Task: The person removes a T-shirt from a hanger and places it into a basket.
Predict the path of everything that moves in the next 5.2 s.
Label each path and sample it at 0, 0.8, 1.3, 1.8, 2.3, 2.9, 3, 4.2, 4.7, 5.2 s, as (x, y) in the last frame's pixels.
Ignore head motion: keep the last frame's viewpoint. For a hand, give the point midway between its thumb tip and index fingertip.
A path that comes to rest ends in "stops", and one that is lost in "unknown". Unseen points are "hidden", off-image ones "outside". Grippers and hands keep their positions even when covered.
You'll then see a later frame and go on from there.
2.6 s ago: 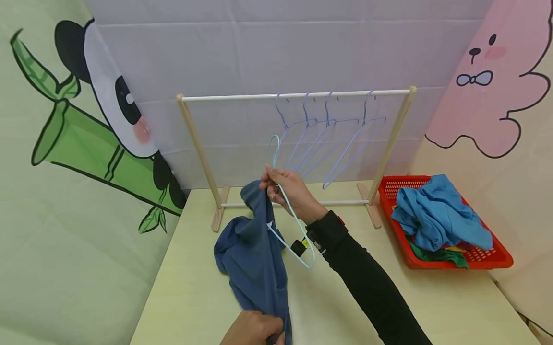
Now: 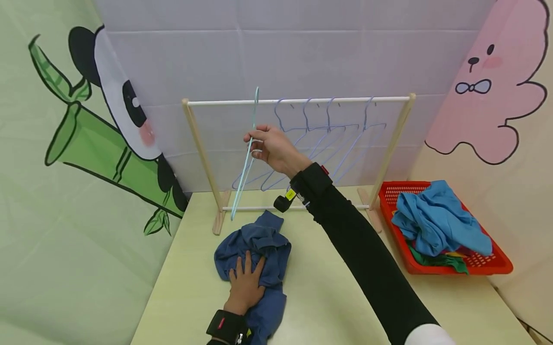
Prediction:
dark blue T-shirt: (257, 263) (258, 263) (258, 263) (257, 263) (261, 267) (282, 269) (283, 269) (442, 169) (422, 201) (412, 202)
light turquoise hanger: (247, 163) (255, 158) (253, 161) (257, 152) stops
right hand: (244, 131) (250, 132) (255, 142) (261, 183) (271, 243) (282, 256) (284, 259) (445, 149) (412, 181) (393, 186)

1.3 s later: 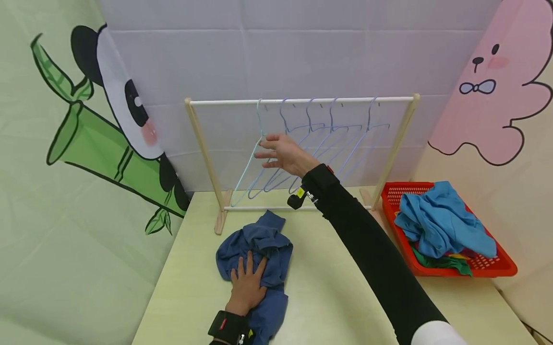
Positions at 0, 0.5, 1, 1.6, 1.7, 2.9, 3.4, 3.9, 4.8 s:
dark blue T-shirt: (259, 263) (259, 263) (262, 267) (284, 269) (285, 269) (446, 170) (425, 202) (416, 203) (411, 202)
right hand: (257, 141) (263, 182) (273, 243) (284, 256) (286, 259) (449, 149) (415, 181) (396, 187) (389, 194)

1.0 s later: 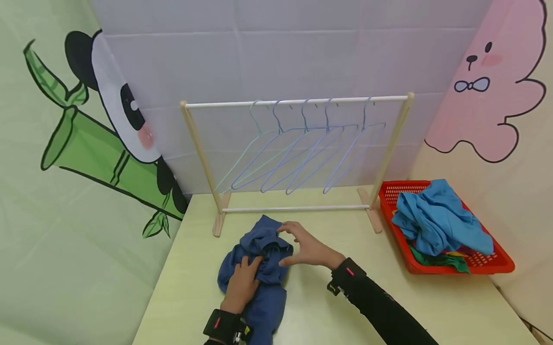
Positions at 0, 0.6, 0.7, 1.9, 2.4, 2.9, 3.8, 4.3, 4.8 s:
dark blue T-shirt: (261, 268) (282, 270) (282, 270) (442, 168) (422, 200) (413, 202) (408, 200) (408, 194) (408, 194)
left hand: (254, 265) (269, 250) (271, 248) (252, 285) (253, 286) (252, 286) (248, 283) (226, 243) unknown
right hand: (271, 244) (282, 257) (284, 260) (444, 147) (411, 180) (393, 186) (387, 193) (384, 217) unknown

